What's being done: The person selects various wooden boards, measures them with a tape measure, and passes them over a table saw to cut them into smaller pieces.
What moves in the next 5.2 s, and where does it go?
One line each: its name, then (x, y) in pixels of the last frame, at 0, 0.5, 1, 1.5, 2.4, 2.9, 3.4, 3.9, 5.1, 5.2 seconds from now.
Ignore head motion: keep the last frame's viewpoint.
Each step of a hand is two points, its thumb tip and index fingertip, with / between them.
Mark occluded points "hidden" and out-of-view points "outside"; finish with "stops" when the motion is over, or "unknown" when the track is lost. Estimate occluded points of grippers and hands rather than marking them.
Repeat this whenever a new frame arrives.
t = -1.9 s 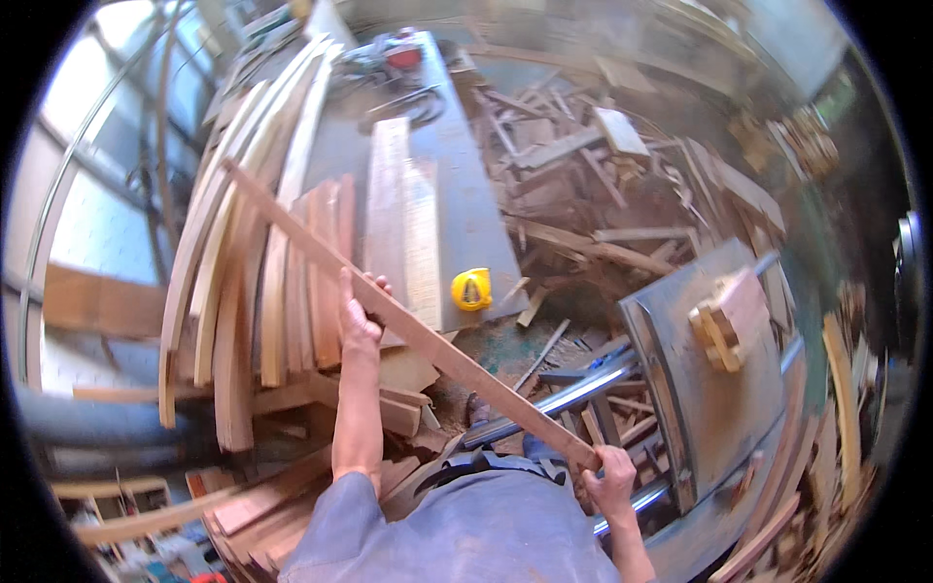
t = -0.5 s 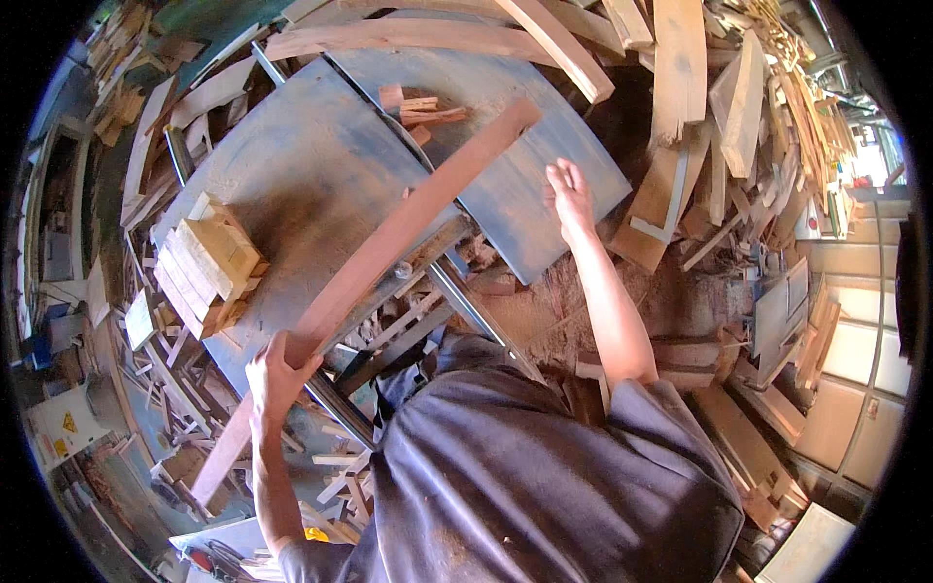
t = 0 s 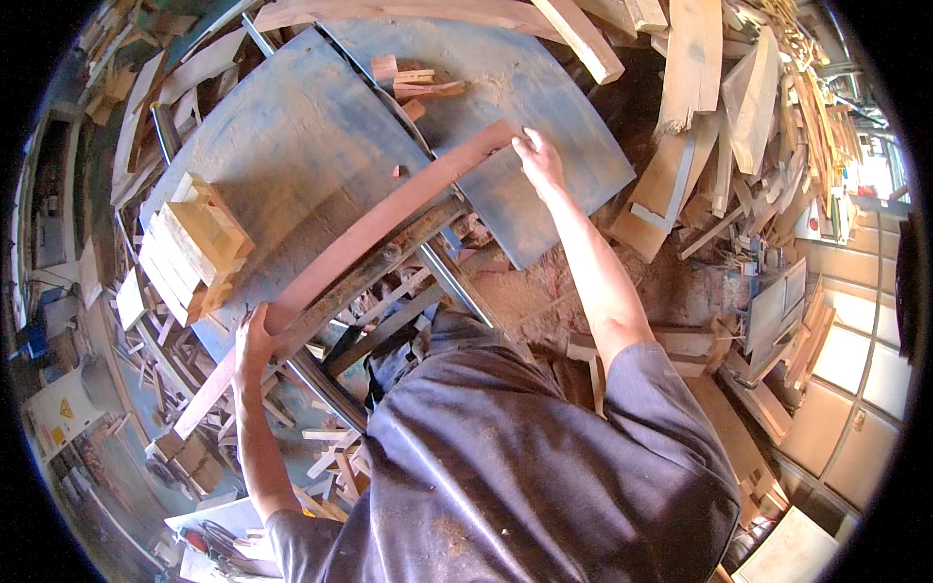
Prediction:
long reddish wooden board: (347, 251) (346, 259) (350, 260) (352, 256) (354, 257) (345, 252) (335, 248) (323, 244) (258, 338) (257, 334)
sliding metal saw table: (292, 182) (292, 182) (292, 182) (292, 182) (292, 182) (286, 179) (280, 177) (279, 168) (242, 254) (240, 251)
left hand: (293, 334)/(273, 311) (284, 346)/(267, 326) (287, 342)/(272, 326) (323, 322)/(298, 294) (355, 289)/(329, 265) (350, 279)/(324, 256) (344, 270)/(317, 249) (341, 255)/(316, 236) (325, 385)/(308, 389) (338, 400)/(326, 402)
right hand: (514, 142)/(526, 131) (485, 163)/(492, 157) (499, 157)/(503, 154) (505, 159)/(503, 145) (505, 173)/(490, 145) (499, 162)/(485, 135) (489, 153)/(474, 126) (492, 141)/(483, 115) (326, 291)/(298, 268) (322, 288)/(297, 263)

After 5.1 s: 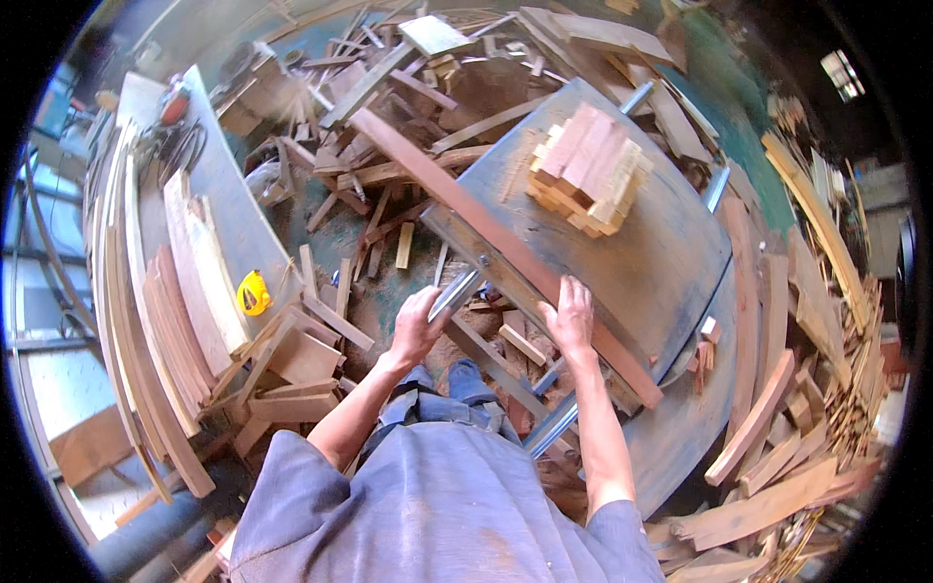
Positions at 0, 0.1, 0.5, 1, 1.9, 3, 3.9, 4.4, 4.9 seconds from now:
long reddish wooden board: (503, 242) (498, 234) (461, 200) (399, 191) (211, 287) (142, 346) (127, 387) stops
pale yellowish plank: hidden hidden hidden (124, 347) (124, 347) (124, 347) (124, 347) (124, 347) (118, 318)
sliding metal saw table: (605, 240) (603, 234) (585, 217) stops
left hand: (451, 314)/(441, 293) (435, 329)/(425, 313) (438, 350)/(435, 341) (485, 330)/(495, 320) (190, 270)/(208, 264) (233, 448)/(239, 435) (254, 456)/(253, 452) (202, 427)/(193, 428) (136, 344)/(128, 353)
right hand: (545, 307)/(566, 278) (542, 298)/(563, 270) (554, 293)/(565, 270) (530, 305)/(534, 292) (337, 363)/(347, 353) (308, 393)/(314, 379) (394, 393)/(393, 378) (286, 360)/(278, 340) (197, 301)/(185, 276)

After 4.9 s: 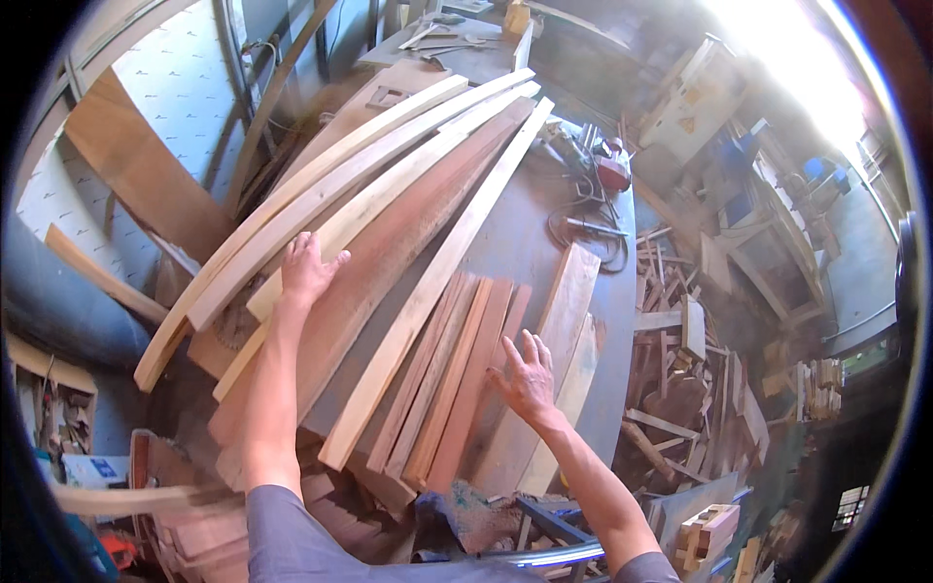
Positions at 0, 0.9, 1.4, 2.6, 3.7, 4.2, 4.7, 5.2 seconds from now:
short pinkish wooden strip: (474, 114) (474, 114) (465, 116) (496, 289) (639, 582) outside outside outside
pale yellowish plank: (364, 204) (378, 232) (401, 207) (401, 207) hidden hidden hidden hidden
left hand: (348, 258)/(317, 237) (377, 272)/(341, 258) (439, 149)/(421, 154) (500, 408)/(503, 405) (608, 550)/(610, 547) (616, 566)/(625, 563) (614, 582)/(613, 582) outside
right hand: (493, 372)/(510, 339) (493, 374)/(512, 347) (485, 378)/(505, 353) (530, 337)/(492, 338) outside outside outside outside

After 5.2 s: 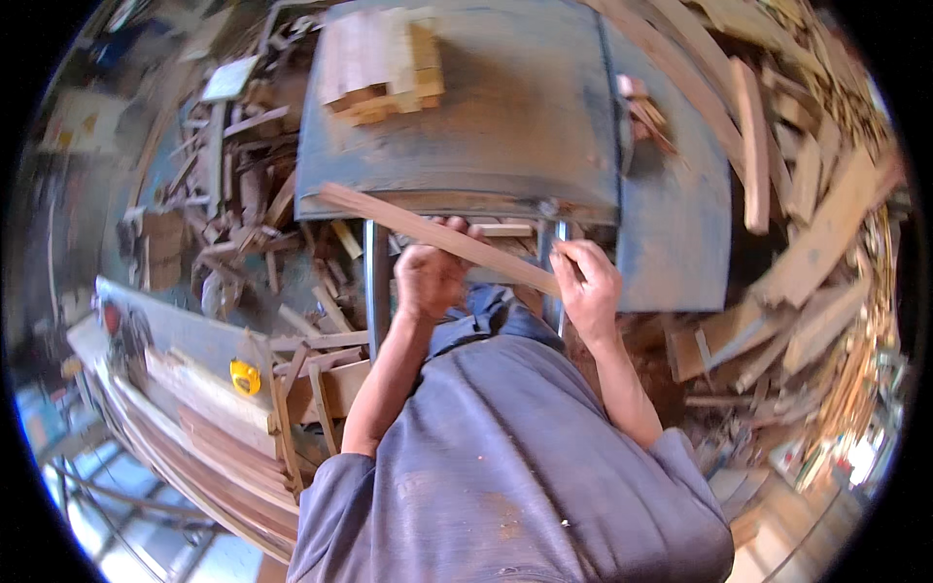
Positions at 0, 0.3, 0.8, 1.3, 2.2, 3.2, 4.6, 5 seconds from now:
short pinkish wooden strip: (442, 238) (482, 229) (458, 137) (573, 225) (567, 241) (541, 294) (536, 200) (517, 218)
sliding metal saw table: (466, 109) (466, 109) (466, 109) (466, 109) (466, 109) (466, 109) (488, 124) (493, 123)
left hand: (433, 254)/(441, 231) (423, 204)/(452, 184) (497, 177)/(507, 162) (584, 249)/(593, 225) (538, 270)/(537, 246) (537, 306)/(535, 286) (512, 211)/(512, 197) (504, 230)/(508, 200)
right hand: (558, 255)/(563, 246) (659, 237)/(661, 228) (678, 250)/(684, 231) (689, 287)/(685, 276) (678, 250)/(672, 251) (653, 291)/(649, 294) (527, 221)/(534, 195) (530, 245)/(537, 216)

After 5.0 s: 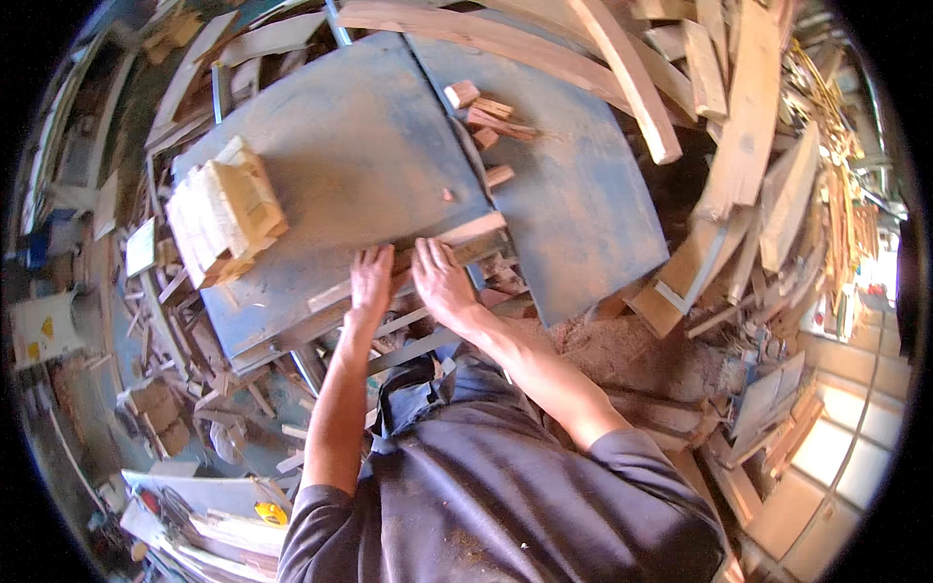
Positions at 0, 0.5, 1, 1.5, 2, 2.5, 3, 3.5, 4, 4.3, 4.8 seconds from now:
short pinkish wooden strip: (408, 259) (411, 264) (264, 419) (285, 570) (300, 575) (296, 582) stops
long pale square batten: hidden hidden (275, 577) (275, 577) (275, 577) (275, 577) (270, 564) (274, 574) (245, 579) (241, 556) (246, 582)
sliding metal saw table: (335, 189) (292, 239) (275, 297) (260, 324) stops
left hand: (402, 275)/(393, 247) (437, 264)/(426, 246) (322, 407)/(304, 408) (291, 552)/(288, 561) (292, 533)/(295, 550) (360, 576)/(377, 572) (365, 572)/(377, 554) outside/(370, 576) outside/(310, 576) (290, 547)/(296, 547) outside/(280, 582)
right hand: (427, 282)/(422, 251) (471, 283)/(465, 264) (422, 333)/(412, 328) (383, 399)/(373, 399) (366, 411)/(358, 412) (375, 404)/(365, 404) (369, 405)/(359, 406) (375, 411)/(363, 409) (373, 410)/(364, 412) (386, 402)/(375, 402) (385, 404)/(375, 405)

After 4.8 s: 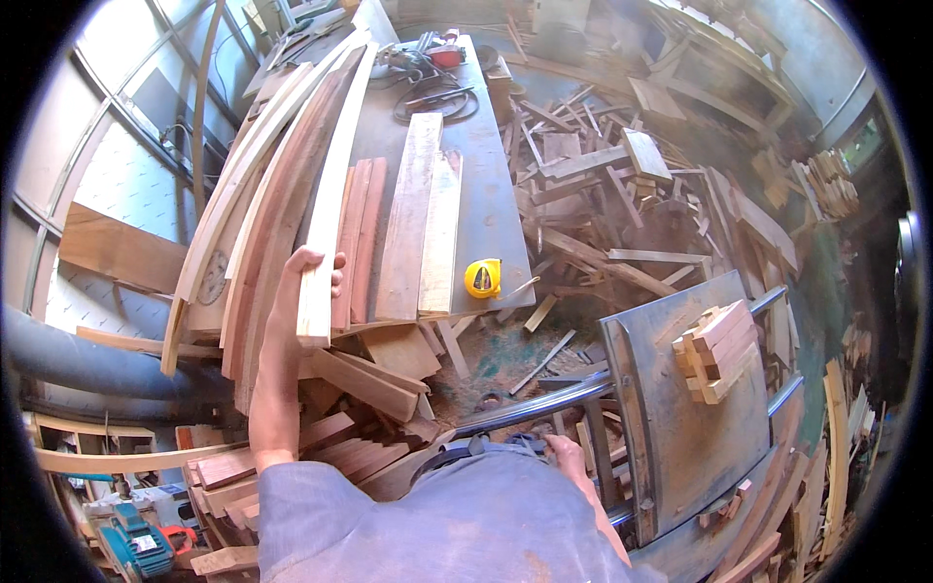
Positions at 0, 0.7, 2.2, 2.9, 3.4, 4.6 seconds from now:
long pale square batten: (331, 178) (325, 228) (233, 224) stops
left hand: (323, 252)/(339, 252) (326, 395)/(348, 358) (311, 323)/(292, 311) (339, 321)/(309, 307) (376, 260)/(349, 237) (235, 400)/(246, 395)
right hand: (549, 449)/(546, 438) (549, 445)/(542, 430) (549, 456)/(549, 443) (550, 468)/(551, 454) (553, 468)/(550, 457) (544, 439)/(541, 433)

